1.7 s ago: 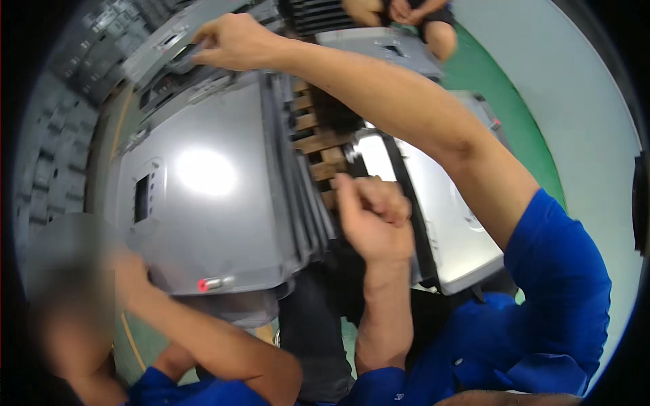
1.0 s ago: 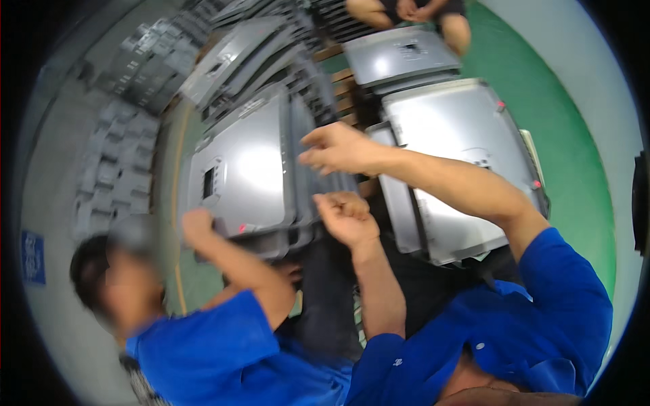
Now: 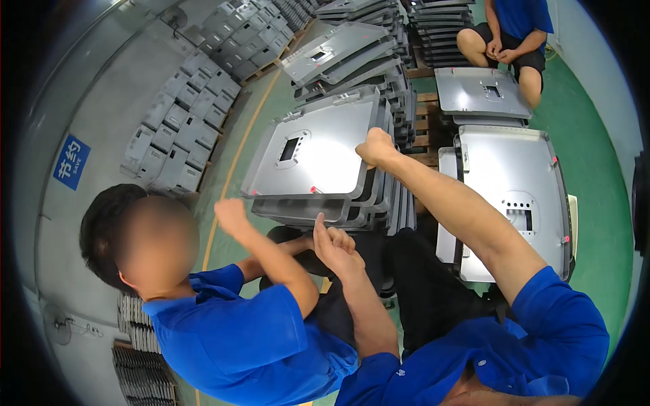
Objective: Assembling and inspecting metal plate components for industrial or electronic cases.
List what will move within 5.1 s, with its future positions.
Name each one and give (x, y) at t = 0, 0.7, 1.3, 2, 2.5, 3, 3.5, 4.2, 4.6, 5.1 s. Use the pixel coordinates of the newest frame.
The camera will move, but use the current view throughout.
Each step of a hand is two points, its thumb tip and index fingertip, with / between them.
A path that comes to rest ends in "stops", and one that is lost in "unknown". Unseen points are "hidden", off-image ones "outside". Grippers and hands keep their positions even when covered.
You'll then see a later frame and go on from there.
gray metal door panel with hinges: (313, 150) (310, 136) (355, 123) (520, 190) (518, 207) (512, 207) stops
small metal pins: hidden hidden hidden hidden hidden hidden hidden (433, 212) (446, 206) hidden
left hand: (315, 225)/(321, 212) (275, 180)/(271, 201) (217, 209)/(260, 191) (409, 180)/(421, 177) (440, 218)/(436, 231) (448, 224)/(435, 235) (445, 210)/(436, 226) (402, 189)/(429, 184) (410, 185)/(441, 167) (409, 188)/(443, 171)
right hand: (363, 148)/(367, 150) (339, 130)/(351, 120) (435, 127)/(422, 101) (586, 215)/(577, 181) (580, 229)/(574, 201) (579, 228)/(571, 202) (581, 225)/(574, 202) (576, 184)/(576, 167) (459, 201)/(450, 190) (450, 209)/(447, 203)

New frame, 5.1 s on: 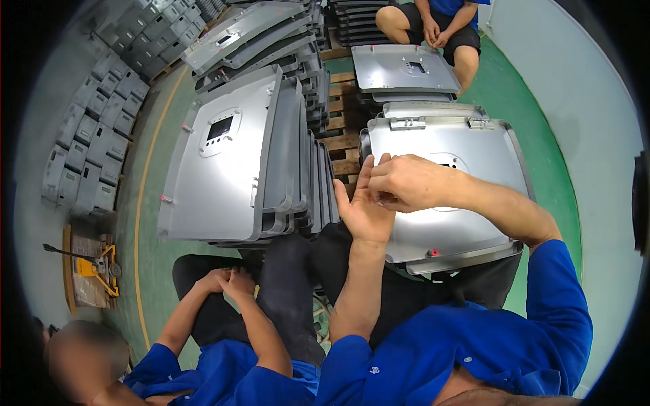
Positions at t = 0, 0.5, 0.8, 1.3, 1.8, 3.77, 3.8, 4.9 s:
left hand: (333, 181)/(373, 156) (341, 178)/(365, 189) (357, 172)/(371, 185) (349, 173)/(374, 183) (357, 173)/(374, 187) (308, 197)/(329, 172) (311, 196)/(330, 171) (362, 188)/(361, 176)
right hand: (388, 202)/(383, 194) (276, 158)/(271, 153) (259, 169)/(253, 166) (260, 167)/(254, 167) (261, 167)/(256, 168) (336, 190)/(332, 187) (333, 184)/(328, 183) (264, 182)/(265, 183)

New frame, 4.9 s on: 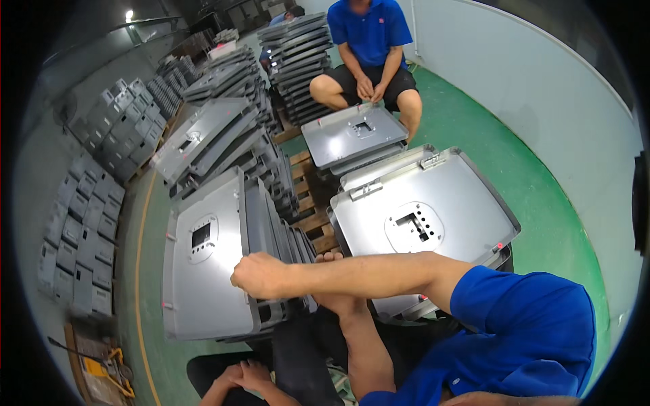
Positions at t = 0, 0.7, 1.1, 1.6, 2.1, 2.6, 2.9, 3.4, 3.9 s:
gray metal door panel with hinges: (208, 256) (208, 256) (208, 256) (208, 256) (208, 256) (204, 258) (202, 265) (206, 257) (192, 254)
left hand: (336, 265)/(333, 254) (314, 274)/(326, 258) (251, 377)/(252, 368) (289, 288)/(303, 274) (308, 324)/(314, 318) (195, 339)/(200, 330) (186, 336)/(190, 333) (191, 338)/(196, 331) (205, 338)/(204, 330)
right hand: (249, 282)/(250, 283) (243, 287)/(243, 286) (238, 292)/(238, 291) (237, 294)/(238, 292) (235, 281)/(233, 267) (227, 252)/(246, 225) (218, 255)/(240, 237) (231, 241)/(241, 236) (231, 220)/(237, 218)

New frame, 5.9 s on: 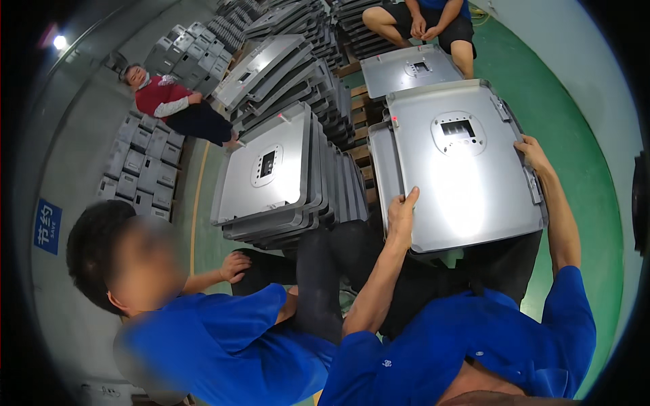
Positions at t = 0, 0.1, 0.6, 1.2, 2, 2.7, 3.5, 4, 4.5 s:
left hand: (415, 188)/(416, 198) (418, 189)/(418, 198) (421, 193)/(416, 197) (334, 261)/(334, 261) (334, 254)/(332, 250) (375, 225)/(366, 219) (392, 229)/(370, 227) (323, 225)/(305, 220) (314, 213)/(304, 206)
right hand: (517, 143)/(515, 143) (519, 143)/(515, 143) (520, 143)/(515, 142) (520, 140)/(522, 139) (574, 162)/(573, 156) (519, 208)/(516, 203) (503, 220)/(505, 220) (541, 202)/(540, 201) unknown

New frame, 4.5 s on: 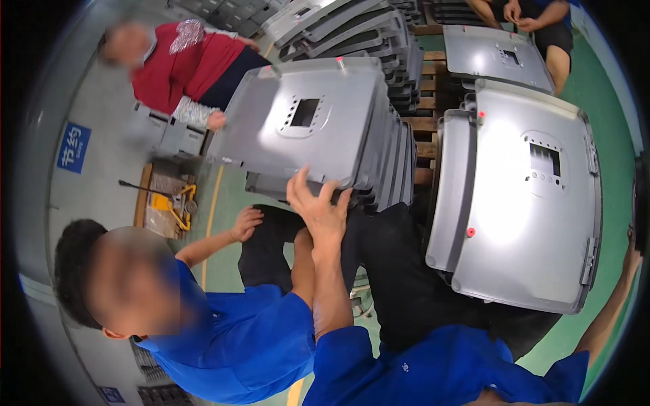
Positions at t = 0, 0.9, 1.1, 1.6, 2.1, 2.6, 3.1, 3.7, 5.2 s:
gray metal door panel with hinges: (299, 120) (299, 120) (299, 120) (299, 120) (299, 120) (299, 120) (299, 120) (296, 121) (275, 86)
left hand: (346, 193)/(336, 183) (347, 182)/(356, 170) (345, 180)/(355, 168) (345, 179)/(355, 168) (344, 179)/(354, 169) (343, 179)/(354, 168) (352, 190)/(339, 192) (348, 123)/(346, 122) (311, 88)/(297, 81)

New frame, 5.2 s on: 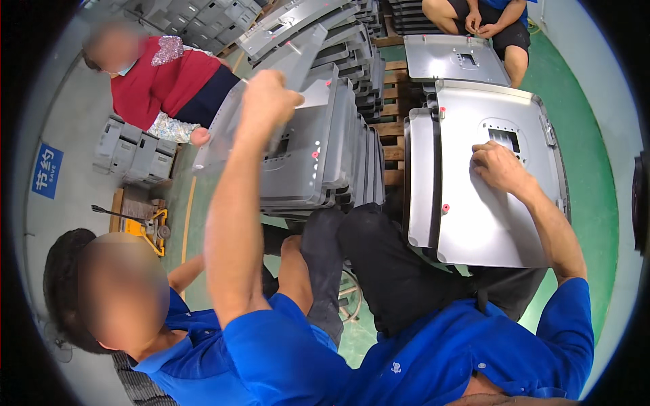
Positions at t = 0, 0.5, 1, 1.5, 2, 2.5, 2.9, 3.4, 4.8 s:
gray metal door panel with hinges: (259, 101) (271, 131) (272, 128) (271, 124) (271, 124) (277, 126) (280, 127) (283, 128) (297, 171)
left hand: (297, 101)/(283, 96) (332, 139)/(331, 135) (339, 140)/(336, 136) (340, 142)/(338, 139) (279, 127)/(273, 124) (275, 144)/(270, 142) (273, 145)/(273, 141) (252, 154)/(258, 151) (293, 240)/(289, 216)
right hand: (483, 171)/(479, 162) (481, 172)/(476, 161) (482, 172)/(477, 160) (481, 172)/(477, 160) (483, 174)/(476, 161) (482, 173)/(477, 161) (482, 174)/(477, 161) (471, 167)/(466, 152) (355, 253)/(346, 244)

